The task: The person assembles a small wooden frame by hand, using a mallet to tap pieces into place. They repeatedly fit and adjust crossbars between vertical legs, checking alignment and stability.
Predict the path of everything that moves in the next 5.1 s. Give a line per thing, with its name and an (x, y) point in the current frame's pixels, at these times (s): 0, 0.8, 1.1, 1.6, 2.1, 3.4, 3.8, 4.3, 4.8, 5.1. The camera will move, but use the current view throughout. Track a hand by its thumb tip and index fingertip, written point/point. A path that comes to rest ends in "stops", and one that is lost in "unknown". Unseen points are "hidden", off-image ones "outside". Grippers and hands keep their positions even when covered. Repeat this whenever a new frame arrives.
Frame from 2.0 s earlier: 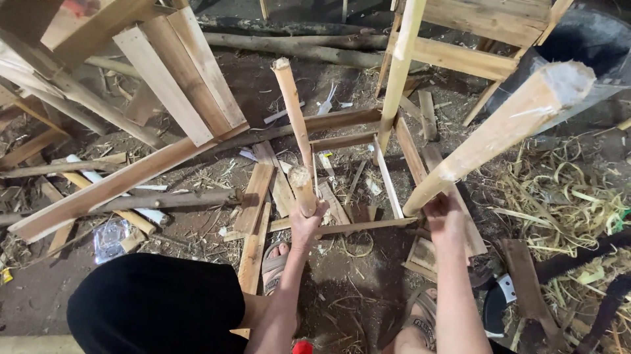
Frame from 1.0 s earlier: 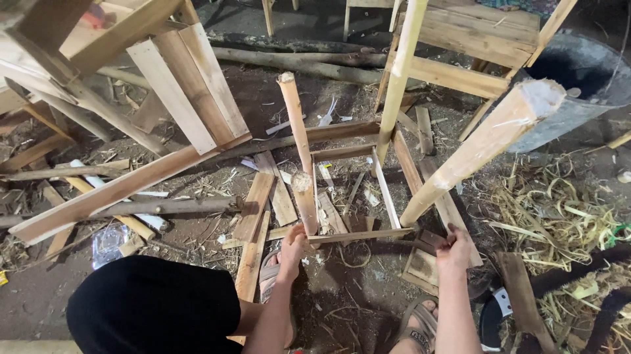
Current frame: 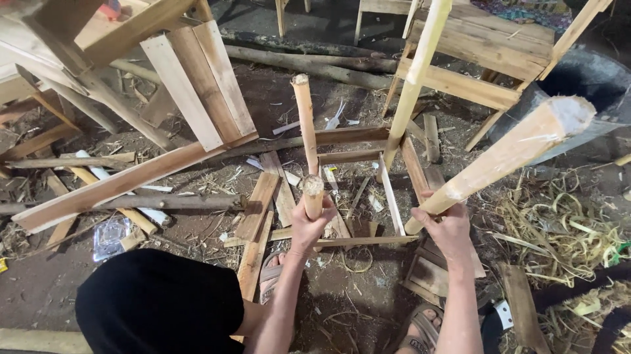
short brown crossbar plank: (256, 206) (256, 206) (256, 206) (267, 201) (195, 106) (376, 231) stops
left hand: (338, 211)/(330, 202) (327, 217)/(319, 203) (267, 215)/(255, 212) (263, 226)/(251, 228) (212, 184)/(201, 178) (325, 243)/(318, 232) (326, 237)/(318, 229) (325, 236)/(318, 230) (326, 236)/(307, 221) (334, 236)/(309, 206)
right hand: (408, 214)/(425, 195) (410, 211)/(432, 199) (408, 212)/(431, 197) (416, 209)/(429, 202) (414, 217)/(440, 203) (404, 234)/(401, 231) (404, 233)/(401, 228) (404, 233)/(401, 229) (405, 233)/(401, 230) (407, 231)/(403, 233)

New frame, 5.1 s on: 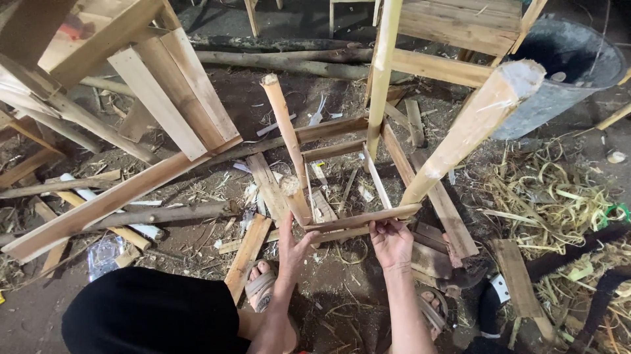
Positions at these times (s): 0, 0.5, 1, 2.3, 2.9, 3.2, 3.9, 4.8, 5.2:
left hand: (321, 232)/(294, 205) (330, 233)/(314, 214) (327, 233)/(313, 215) (329, 234)/(315, 215) (331, 235)/(317, 219) (332, 235)/(315, 217) (332, 227)/(314, 207) (332, 230)/(315, 212) (332, 234)/(309, 210)
right hand: (394, 220)/(391, 222) (395, 220)/(392, 224) (394, 220)/(391, 222) (366, 229)/(364, 228) (362, 235)/(363, 228) (423, 232)/(424, 232) (412, 211)/(406, 211) (414, 213)/(402, 228) (413, 212)/(400, 227)

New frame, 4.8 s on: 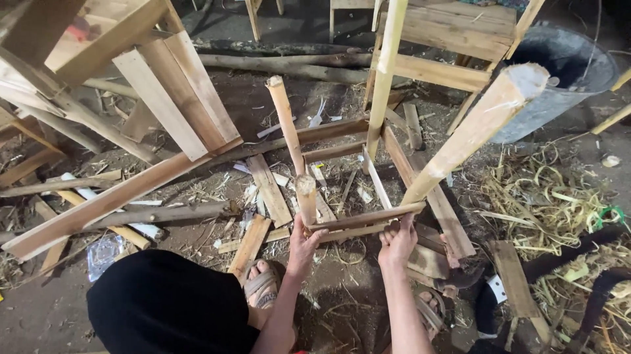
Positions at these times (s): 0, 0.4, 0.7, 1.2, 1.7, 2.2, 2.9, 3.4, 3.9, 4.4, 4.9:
left hand: (333, 231)/(317, 213) (333, 234)/(311, 211) (322, 243)/(302, 227) (323, 244)/(304, 222) (325, 242)/(304, 219) (315, 234)/(304, 221) (316, 232)/(304, 220) stops

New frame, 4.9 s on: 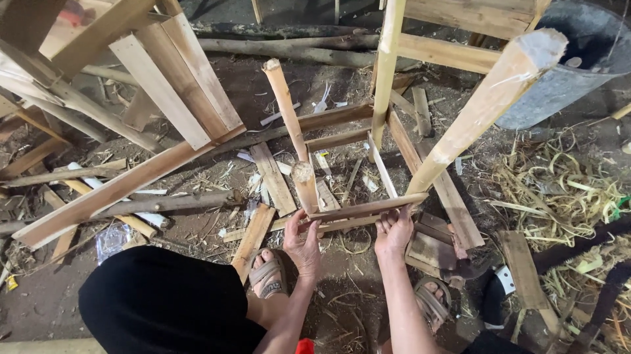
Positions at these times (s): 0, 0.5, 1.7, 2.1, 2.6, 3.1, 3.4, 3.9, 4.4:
wooden chair frame with four round legs: (354, 162) (354, 162) (354, 161) (353, 160) (354, 162) (351, 155) (353, 143) (349, 130) (350, 126)
short brown crossbar plank: (367, 207) (366, 207) (367, 208) (366, 207) (368, 209) (363, 202) (362, 186) (361, 158) (361, 154)
left hand: (320, 219)/(305, 209) (320, 219)/(304, 207) (318, 221)/(305, 200) (316, 222)/(305, 202) (319, 224)/(307, 203) (316, 217)/(306, 197) (314, 202)/(305, 183) (312, 173)/(303, 153) (312, 171)/(301, 149)
right hand: (414, 202)/(402, 220) (412, 202)/(401, 218) (396, 209)/(422, 184) (482, 197)/(473, 197) (436, 225)/(445, 220) (393, 200)/(419, 164) (391, 184)/(412, 155) (393, 154)/(414, 135) (395, 154)/(411, 133)

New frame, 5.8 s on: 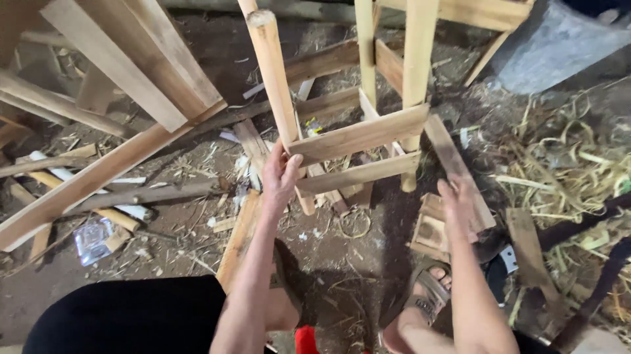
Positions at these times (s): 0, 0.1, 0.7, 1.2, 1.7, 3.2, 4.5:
wooden chair frame with four round legs: (343, 103) (345, 104) (344, 105) (340, 100) (338, 91) (359, 210) (361, 205)
short brown crossbar plank: (359, 136) (359, 137) (362, 144) (358, 139) (357, 122) (369, 171) (366, 164)
left hand: (302, 155)/(289, 130) (302, 155)/(291, 129) (301, 161)/(294, 135) (300, 160)/(286, 133) (295, 139)/(283, 115) (320, 166)/(314, 172) (312, 161)/(306, 167)
right hand: (438, 182)/(447, 177) (439, 165)/(449, 156) (450, 177)/(482, 163) (396, 132)/(418, 91) (393, 110)/(416, 81) (411, 163)/(434, 168) (362, 177)/(351, 180)

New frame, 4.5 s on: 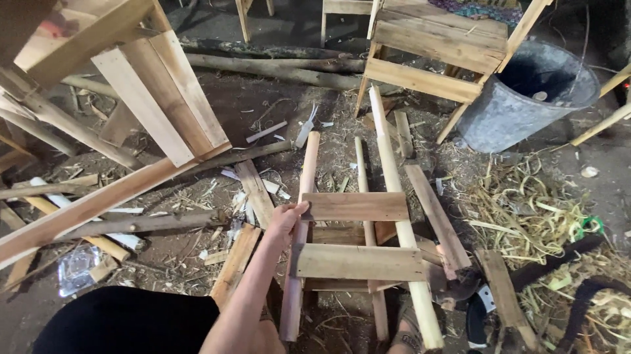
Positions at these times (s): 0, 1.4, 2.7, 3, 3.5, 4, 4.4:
wooden chair frame with four round legs: (351, 244) (347, 248) (352, 242) (352, 244) (348, 242) (338, 239) (341, 240)
short brown crossbar plank: (355, 206) (355, 215) (351, 220) (352, 223) (345, 221) stops
small thin wood strip: (233, 254) (233, 254) (227, 251) (223, 247) (259, 181) (278, 188) (273, 176)
left hand: (308, 202)/(301, 207) (311, 208)/(304, 214) (257, 252)/(261, 243) (254, 250)/(245, 252) (276, 182)/(273, 184) (297, 188)/(298, 188) (285, 175)/(285, 174)
right hand: (353, 216)/(344, 218) (312, 204)/(320, 194) (313, 206)/(316, 192) (309, 206)/(320, 188) (305, 207)/(315, 188) (293, 210)/(300, 193) (304, 208)/(305, 190)

